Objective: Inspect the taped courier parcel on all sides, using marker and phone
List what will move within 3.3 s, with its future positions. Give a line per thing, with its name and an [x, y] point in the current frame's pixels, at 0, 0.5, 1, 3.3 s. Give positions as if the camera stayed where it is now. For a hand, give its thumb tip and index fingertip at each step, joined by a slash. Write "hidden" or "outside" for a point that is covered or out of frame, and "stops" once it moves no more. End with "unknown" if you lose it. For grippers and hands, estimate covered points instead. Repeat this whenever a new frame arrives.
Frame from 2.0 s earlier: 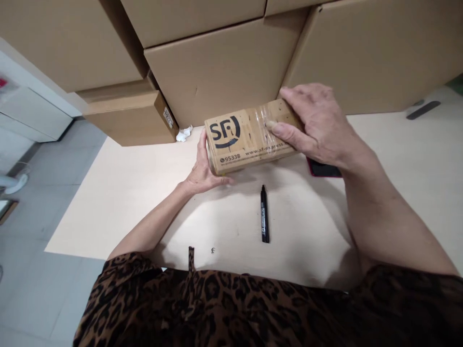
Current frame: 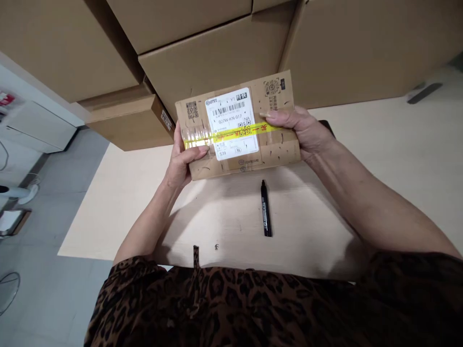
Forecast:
SF cardboard parcel with yellow tape: [237, 126] [244, 129] [241, 135] [248, 134]
left hand: [208, 150]/[195, 113] [206, 148]/[199, 113] [196, 148]/[179, 110] [152, 149]/[189, 135]
right hand: [259, 119]/[244, 108] [270, 122]/[263, 95] [270, 133]/[272, 83] [276, 136]/[280, 71]

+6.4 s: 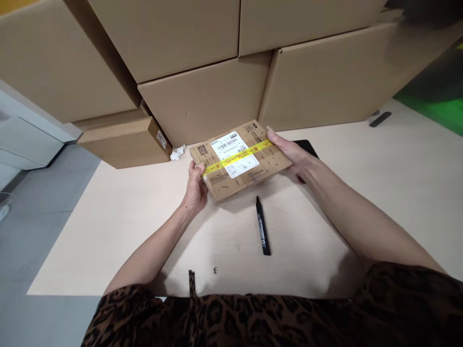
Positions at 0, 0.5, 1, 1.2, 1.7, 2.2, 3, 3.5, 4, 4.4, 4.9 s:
SF cardboard parcel with yellow tape: [239, 161] [249, 164] [236, 166] [246, 163] [234, 155] [226, 151] [247, 177] [231, 162] [242, 158] [243, 154] [239, 144]
right hand: [265, 127]/[242, 135] [291, 122]/[263, 101] [287, 122]/[254, 128] [287, 126]/[253, 136] [296, 116]/[266, 98] [295, 154]/[250, 111] [286, 131]/[266, 89] [275, 133]/[241, 124] [272, 137]/[244, 123] unknown

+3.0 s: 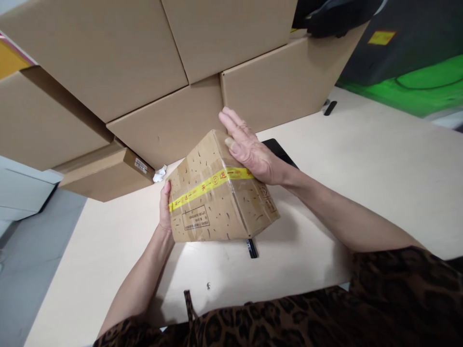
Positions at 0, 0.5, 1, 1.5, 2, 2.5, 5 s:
SF cardboard parcel with yellow tape: [218, 190] [202, 178] [200, 177] [203, 172] [210, 160] [196, 167] hidden
black marker pen: [252, 248] [252, 248] [252, 248] [252, 248] [252, 248] [252, 248] [260, 228]
left hand: [170, 180]/[189, 179] [159, 178]/[174, 172] unknown
right hand: [228, 149]/[211, 115] [219, 153]/[197, 147] [215, 158]/[198, 147] unknown

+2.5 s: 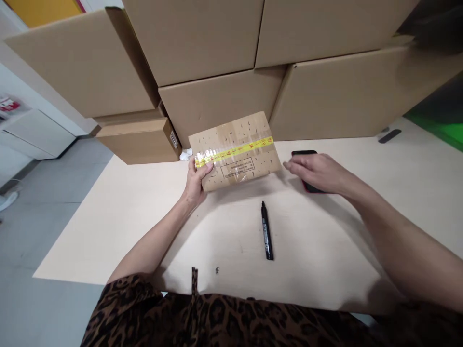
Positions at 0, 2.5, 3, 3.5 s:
right hand: [281, 167]/[292, 178] [264, 217]/[252, 223] [297, 177]/[316, 164] [297, 176]/[325, 156]

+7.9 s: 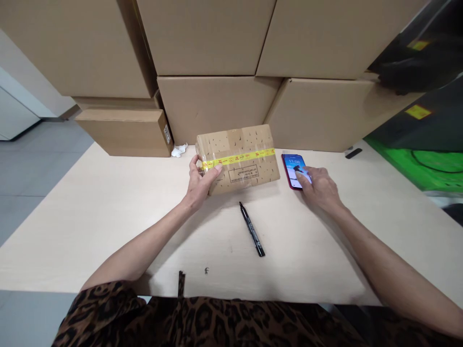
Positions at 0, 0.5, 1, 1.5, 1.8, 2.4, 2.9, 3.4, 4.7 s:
SF cardboard parcel with yellow tape: [238, 159] [263, 152] [265, 154] [255, 161] [254, 161] [253, 170] [252, 169] [250, 174] [250, 167]
left hand: [221, 166]/[201, 154] [229, 179]/[220, 146] [209, 167]/[215, 145] [234, 210]/[229, 156] [243, 211]/[244, 165] [258, 218]/[257, 174] [261, 209]/[263, 174] [261, 217]/[264, 196] [260, 210]/[256, 166]
right hand: [291, 172]/[296, 171] [268, 184]/[274, 164] [273, 186]/[277, 165] [288, 159]/[272, 158] [287, 164]/[271, 163] [284, 164]/[266, 160] [282, 164]/[266, 161] [281, 167]/[264, 166] [281, 167]/[266, 166]

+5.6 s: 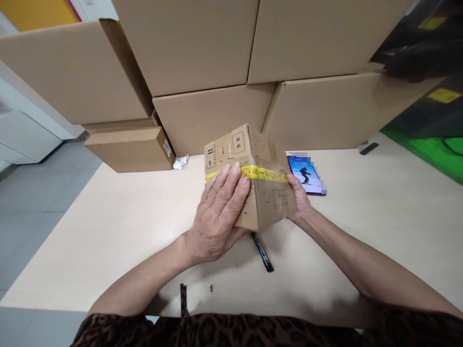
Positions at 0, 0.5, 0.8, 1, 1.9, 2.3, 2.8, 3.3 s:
SF cardboard parcel with yellow tape: [249, 176] [253, 162] [250, 155] [240, 158] [248, 182] [262, 187] [249, 195] [247, 197]
left hand: [257, 226]/[248, 180] [225, 194]/[214, 163] [191, 165]/[207, 145] [170, 155]/[204, 147] [240, 222]/[190, 164] [259, 246]/[221, 181] [253, 242]/[233, 198] [245, 236]/[256, 223]
right hand: [282, 173]/[270, 177] [283, 167]/[269, 169] [280, 156]/[269, 156] [272, 153]/[264, 149] [261, 211]/[244, 154] [260, 244]/[252, 155] [277, 150]/[266, 123] [268, 174]/[245, 173]

